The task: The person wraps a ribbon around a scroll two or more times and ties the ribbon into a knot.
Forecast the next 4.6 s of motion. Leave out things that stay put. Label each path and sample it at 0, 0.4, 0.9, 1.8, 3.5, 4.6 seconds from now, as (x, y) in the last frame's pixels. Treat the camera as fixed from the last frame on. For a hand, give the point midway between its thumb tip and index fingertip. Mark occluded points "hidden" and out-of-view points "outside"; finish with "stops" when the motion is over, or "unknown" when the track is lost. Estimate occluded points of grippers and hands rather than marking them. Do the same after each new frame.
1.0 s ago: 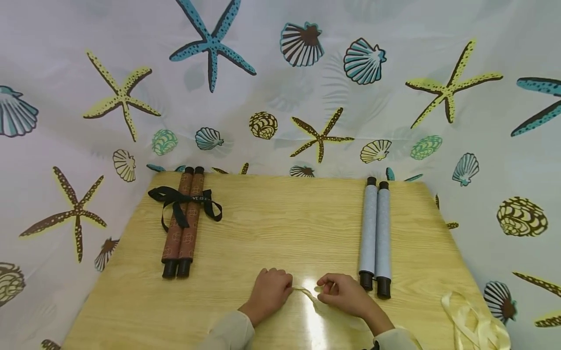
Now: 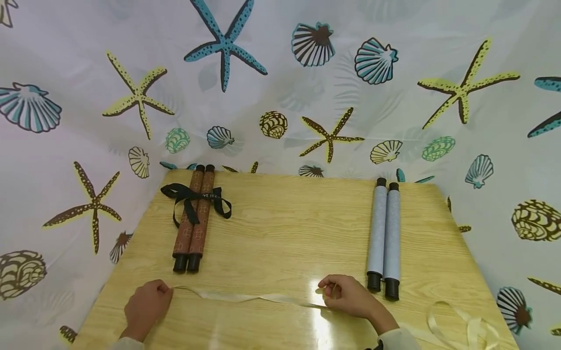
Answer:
light blue scroll: (385, 234) (385, 234) (385, 234) (385, 234) (306, 290) (304, 292)
cream satin ribbon: (320, 306) (304, 306) (301, 304) (303, 304) (284, 299) (283, 300)
left hand: (179, 288) (151, 279) (137, 271) (135, 273) (147, 268) (155, 260)
right hand: (320, 290) (323, 300) (361, 318) unknown

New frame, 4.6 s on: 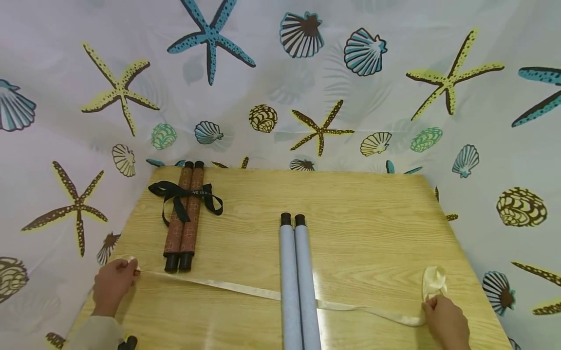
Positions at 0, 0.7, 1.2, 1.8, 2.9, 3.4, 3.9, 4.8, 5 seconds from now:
cream satin ribbon: (277, 296) (278, 280) (318, 263) (288, 216) (306, 218) (300, 223) (301, 191) (300, 193) (308, 199)
left hand: (145, 260) (151, 216) (226, 162) (298, 148) (307, 214) (305, 187) (301, 206) (302, 207) (284, 211)
right hand: (419, 299) (406, 204) (332, 159) (292, 170) (307, 164) (307, 172) (314, 169) (312, 167) (318, 160)

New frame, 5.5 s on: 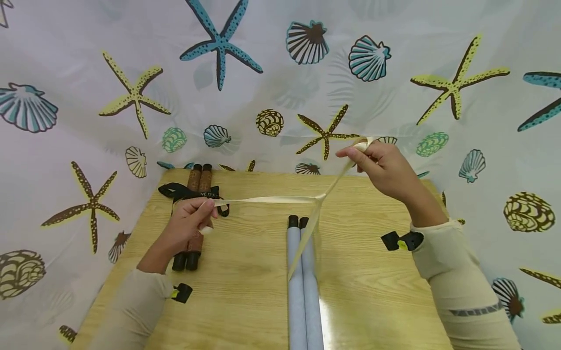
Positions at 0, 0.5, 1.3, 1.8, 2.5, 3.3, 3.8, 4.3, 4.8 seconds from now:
cream satin ribbon: (318, 200) (314, 219) (305, 271) stops
left hand: (218, 209) (174, 233) unknown
right hand: (344, 163) (377, 190) (434, 253) unknown

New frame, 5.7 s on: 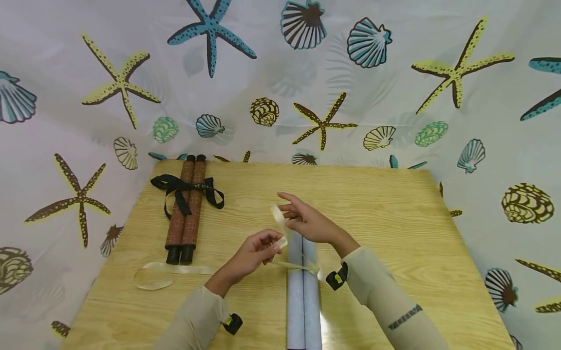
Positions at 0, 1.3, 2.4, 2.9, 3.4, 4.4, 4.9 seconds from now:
left hand: (285, 240) (275, 256) (277, 288) (366, 320) unknown
right hand: (289, 202) (315, 233) (322, 220) (314, 216) (308, 227) (305, 258) (306, 251)

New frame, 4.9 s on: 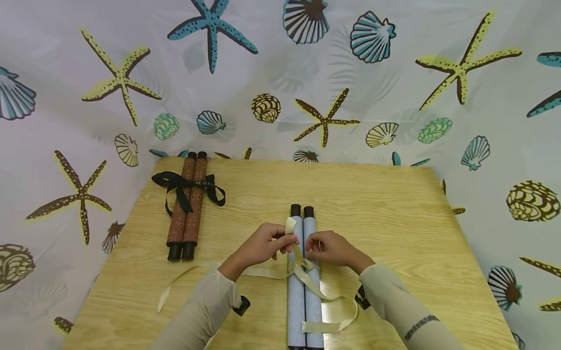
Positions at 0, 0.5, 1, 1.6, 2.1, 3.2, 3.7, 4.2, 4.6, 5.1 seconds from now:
cream satin ribbon: (300, 267) (301, 268) (301, 268) (303, 265) (310, 259) (308, 266) (310, 266) stops
left hand: (296, 239) (296, 239) (295, 238) (291, 238) (280, 239) (267, 247) (269, 233) (266, 235) (265, 236) (260, 238)
right hand: (308, 249) (310, 261) (306, 267) (311, 264) (337, 255) (361, 271) (361, 274) (365, 282) (362, 281) (360, 275)

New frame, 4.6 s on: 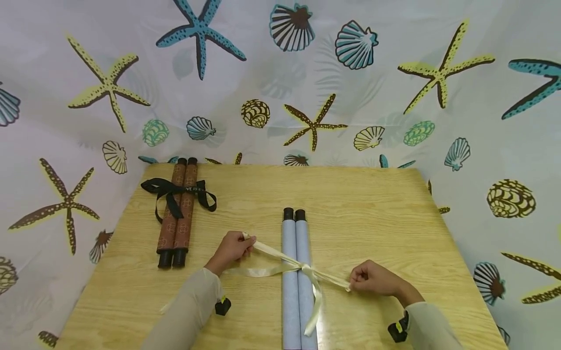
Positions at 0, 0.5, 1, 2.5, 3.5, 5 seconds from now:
light blue scroll: (297, 278) (297, 278) (297, 278) (342, 244) (403, 222) (398, 217)
cream satin ribbon: (305, 268) (306, 269) (302, 269) (343, 224) (400, 201) (395, 202)
left hand: (257, 240) (252, 242) (265, 260) (334, 272) (394, 245) (356, 240)
right hand: (353, 281) (351, 275) (329, 292) (350, 262) (406, 234) (391, 230)

